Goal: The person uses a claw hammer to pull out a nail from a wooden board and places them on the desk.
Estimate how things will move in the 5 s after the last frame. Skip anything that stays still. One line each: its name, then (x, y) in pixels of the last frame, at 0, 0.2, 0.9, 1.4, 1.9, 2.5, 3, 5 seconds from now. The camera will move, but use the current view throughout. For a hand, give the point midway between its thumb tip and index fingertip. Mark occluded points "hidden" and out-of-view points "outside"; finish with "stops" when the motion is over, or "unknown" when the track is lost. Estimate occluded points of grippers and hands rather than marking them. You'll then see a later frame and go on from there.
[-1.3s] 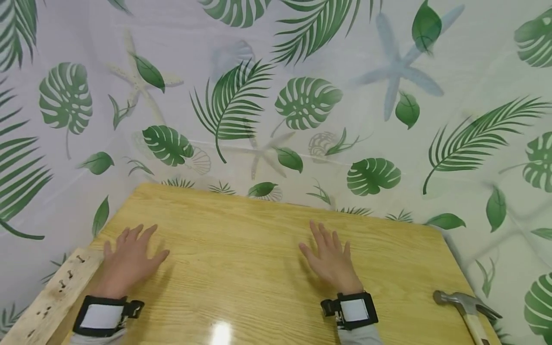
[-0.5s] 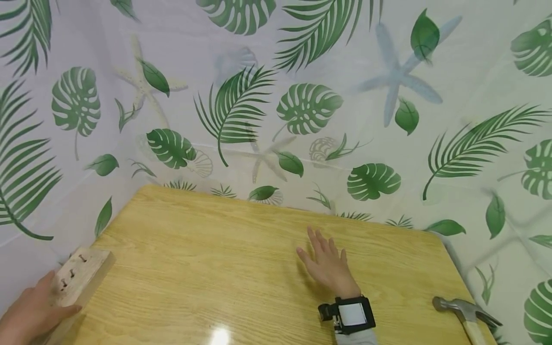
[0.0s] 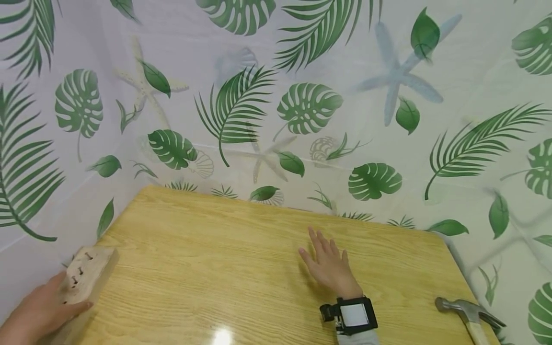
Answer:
wooden board with holes: (76, 292) (86, 290) (141, 273) (171, 262) (208, 257) (253, 256) (277, 259) (288, 262)
small dark metal nail: (74, 281) (84, 276) (141, 257) (170, 248) (209, 243) (255, 242) (275, 245) (285, 248)
small dark metal nail: (80, 271) (89, 267) (144, 249) (173, 241) (211, 236) (257, 237) (275, 238) (282, 240)
small dark metal nail: (89, 256) (95, 253) (151, 237) (176, 229) (215, 226) (260, 227) (275, 228) (280, 231)
left hand: (104, 279) (114, 278) (163, 256) (188, 250) (220, 249) (260, 251) (284, 261) (257, 226)

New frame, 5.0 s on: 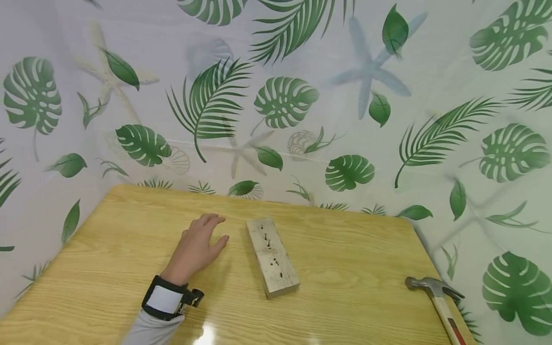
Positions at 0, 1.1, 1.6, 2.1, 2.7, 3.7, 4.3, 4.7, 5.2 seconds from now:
claw hammer with wooden handle: (443, 309) hidden hidden hidden (310, 254) (258, 268) (245, 257) (258, 244) (281, 253)
left hand: (239, 223) (239, 226) (239, 226) (240, 226) (256, 230) (272, 265) (264, 256) (269, 244) (289, 252)

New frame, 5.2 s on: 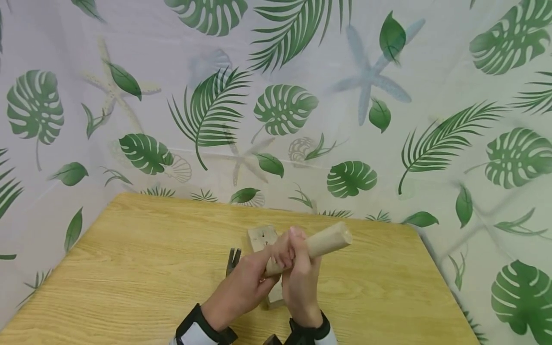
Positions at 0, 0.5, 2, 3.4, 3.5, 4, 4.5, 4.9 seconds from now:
claw hammer with wooden handle: (280, 261) (301, 267) (280, 216) (289, 225) (290, 228) (297, 236) (304, 243) (313, 252)
left hand: (289, 260) (293, 256) (269, 255) (269, 255) (269, 255) (269, 254) (269, 254) (273, 247)
right hand: (299, 236) (321, 236) (277, 179) (294, 189) (295, 194) (308, 201) (319, 209) (337, 219)

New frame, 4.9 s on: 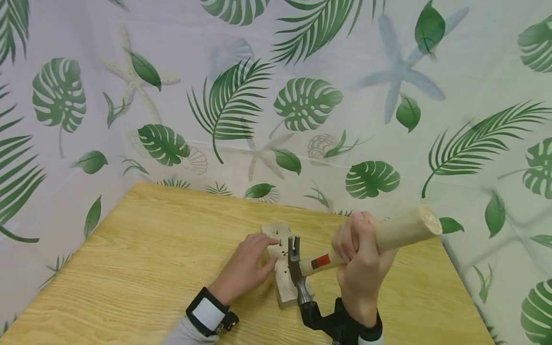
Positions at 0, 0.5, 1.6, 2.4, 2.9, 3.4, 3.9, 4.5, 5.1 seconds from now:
claw hammer with wooden handle: (335, 257) (336, 261) (334, 266) (332, 261) (332, 260) (318, 246) (307, 229) (289, 207) (283, 203)
small dark metal nail: (294, 249) (292, 251) (269, 235) (169, 244) (171, 246) stops
left hand: (287, 246) (294, 248) (275, 233) (180, 245) (187, 239) (272, 242) (278, 254) stops
right hand: (362, 224) (363, 228) (359, 230) (354, 225) (354, 224) (327, 214) (310, 195) (286, 172) (278, 168)

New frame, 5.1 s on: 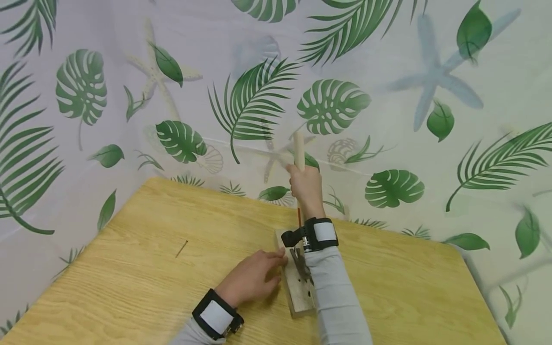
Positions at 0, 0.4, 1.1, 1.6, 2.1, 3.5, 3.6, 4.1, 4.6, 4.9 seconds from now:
claw hammer with wooden handle: (300, 208) (301, 205) (308, 207) (325, 233) (335, 245) (347, 262) (344, 263) (348, 262) (345, 258) (345, 258)
small dark metal nail: hidden hidden hidden (298, 244) (302, 248) (292, 252) (288, 247) (240, 235) (189, 243) (188, 243)
left hand: (292, 261) (292, 261) (292, 260) (291, 258) (292, 258) (300, 250) (298, 245) (251, 234) (196, 246) (196, 246)
right hand: (296, 171) (297, 168) (309, 170) (333, 197) (353, 210) (370, 225) (368, 225) (368, 224) (359, 220) (358, 219)

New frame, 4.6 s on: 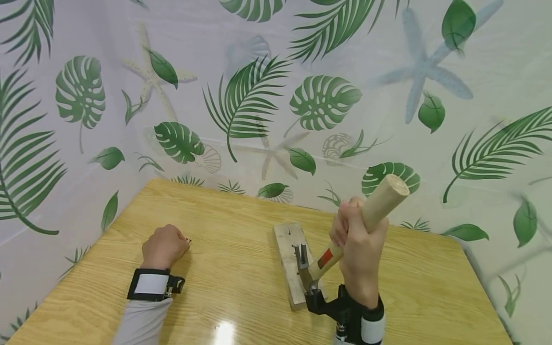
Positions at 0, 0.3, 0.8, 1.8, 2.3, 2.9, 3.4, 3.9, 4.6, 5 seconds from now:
claw hammer with wooden handle: (336, 249) (336, 249) (335, 248) (323, 234) (312, 213) (294, 193) (294, 191) (291, 187) (316, 210) (326, 216)
left hand: (196, 243) (196, 243) (200, 237) (288, 254) (288, 255) (287, 256) (286, 259) (288, 259) (293, 258) (293, 258)
right hand: (349, 212) (348, 211) (346, 210) (330, 201) (313, 180) (289, 163) (287, 161) (287, 156) (324, 180) (340, 191)

